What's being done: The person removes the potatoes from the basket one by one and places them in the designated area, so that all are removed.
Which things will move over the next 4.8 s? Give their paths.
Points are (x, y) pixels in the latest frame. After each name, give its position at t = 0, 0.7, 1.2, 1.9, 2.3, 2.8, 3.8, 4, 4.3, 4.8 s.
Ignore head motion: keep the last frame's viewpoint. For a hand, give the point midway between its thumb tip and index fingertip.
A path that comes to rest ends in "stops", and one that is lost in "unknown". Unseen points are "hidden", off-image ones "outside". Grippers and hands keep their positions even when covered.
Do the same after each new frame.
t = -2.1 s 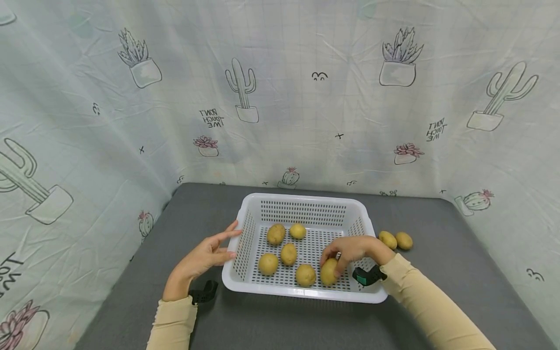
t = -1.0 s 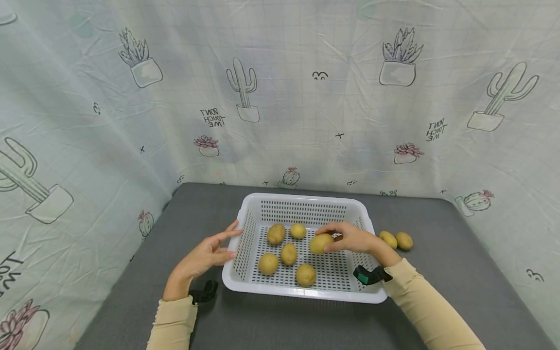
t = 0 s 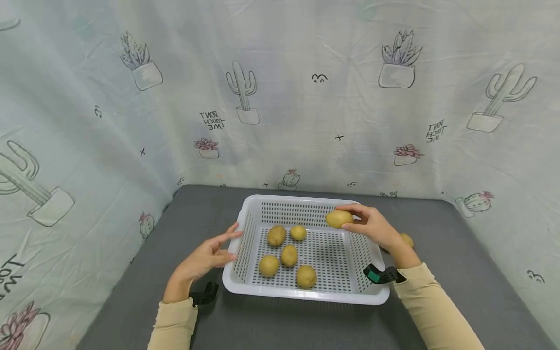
long oval yellow potato: (339, 219) (393, 206) (410, 221) (421, 238) stops
right hand: (338, 219) (393, 206) (411, 220) (424, 236) (423, 239) (424, 238) (423, 219) (415, 214) (405, 205) (381, 197)

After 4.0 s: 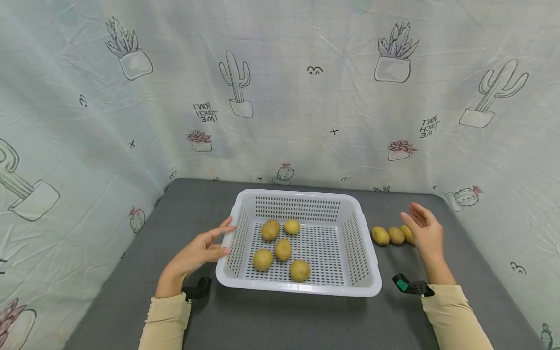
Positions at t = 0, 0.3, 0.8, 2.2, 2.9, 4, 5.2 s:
round yellow potato: (300, 270) (300, 270) (300, 270) (300, 270) (300, 270) (298, 267) (298, 255)
right hand: (408, 209) (399, 200) (376, 192) (294, 249) (295, 266) (294, 272) (292, 258)

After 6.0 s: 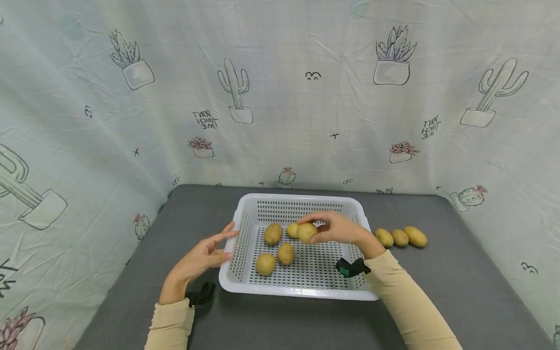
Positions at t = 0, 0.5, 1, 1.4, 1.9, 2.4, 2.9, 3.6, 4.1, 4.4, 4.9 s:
round yellow potato: (307, 232) (321, 216) (344, 208) (373, 206) (410, 214) (428, 223) (436, 233) (433, 237) stops
right hand: (301, 233) (316, 216) (342, 207) (372, 205) (410, 211) (428, 220) (437, 229) (433, 234) (440, 233) (440, 225) (407, 211)

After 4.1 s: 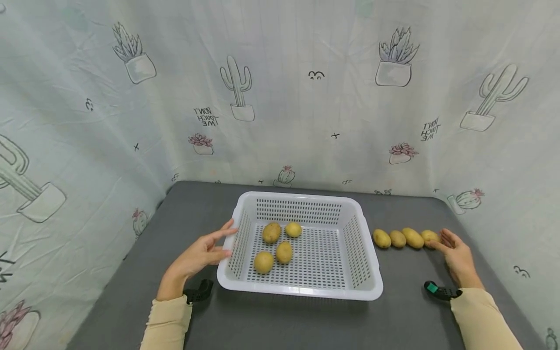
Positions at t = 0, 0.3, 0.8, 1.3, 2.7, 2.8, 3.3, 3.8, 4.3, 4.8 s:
right hand: (438, 235) (438, 227) (406, 212) (373, 195) (295, 208) (294, 211) (289, 223) (288, 225) (287, 228) (289, 221)

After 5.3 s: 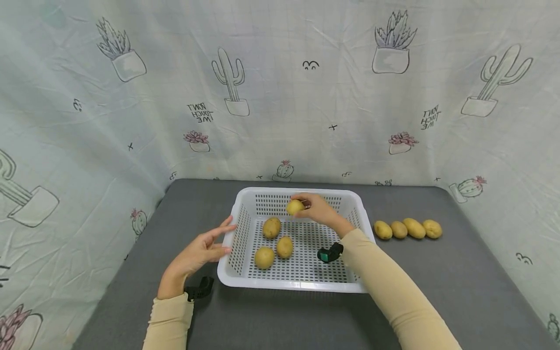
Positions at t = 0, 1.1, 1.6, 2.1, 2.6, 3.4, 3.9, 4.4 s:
small pale yellow potato: (295, 208) (321, 184) (337, 187) (366, 192) (399, 222) (390, 253) stops
right hand: (289, 208) (317, 183) (337, 184) (367, 189) (398, 219) (388, 250) (387, 251) (395, 251)

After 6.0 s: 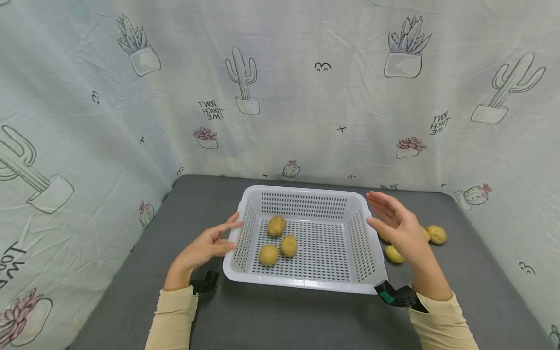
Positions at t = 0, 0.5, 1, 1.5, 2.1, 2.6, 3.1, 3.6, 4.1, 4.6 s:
medium oval potato: (289, 246) (289, 246) (289, 246) (289, 246) (289, 246) (289, 247) (291, 248) (292, 249) (293, 241) (299, 224)
right hand: (368, 207) (317, 191) (293, 208) (287, 228) (282, 243) (282, 248) (284, 251) (285, 253) (285, 244) (290, 227)

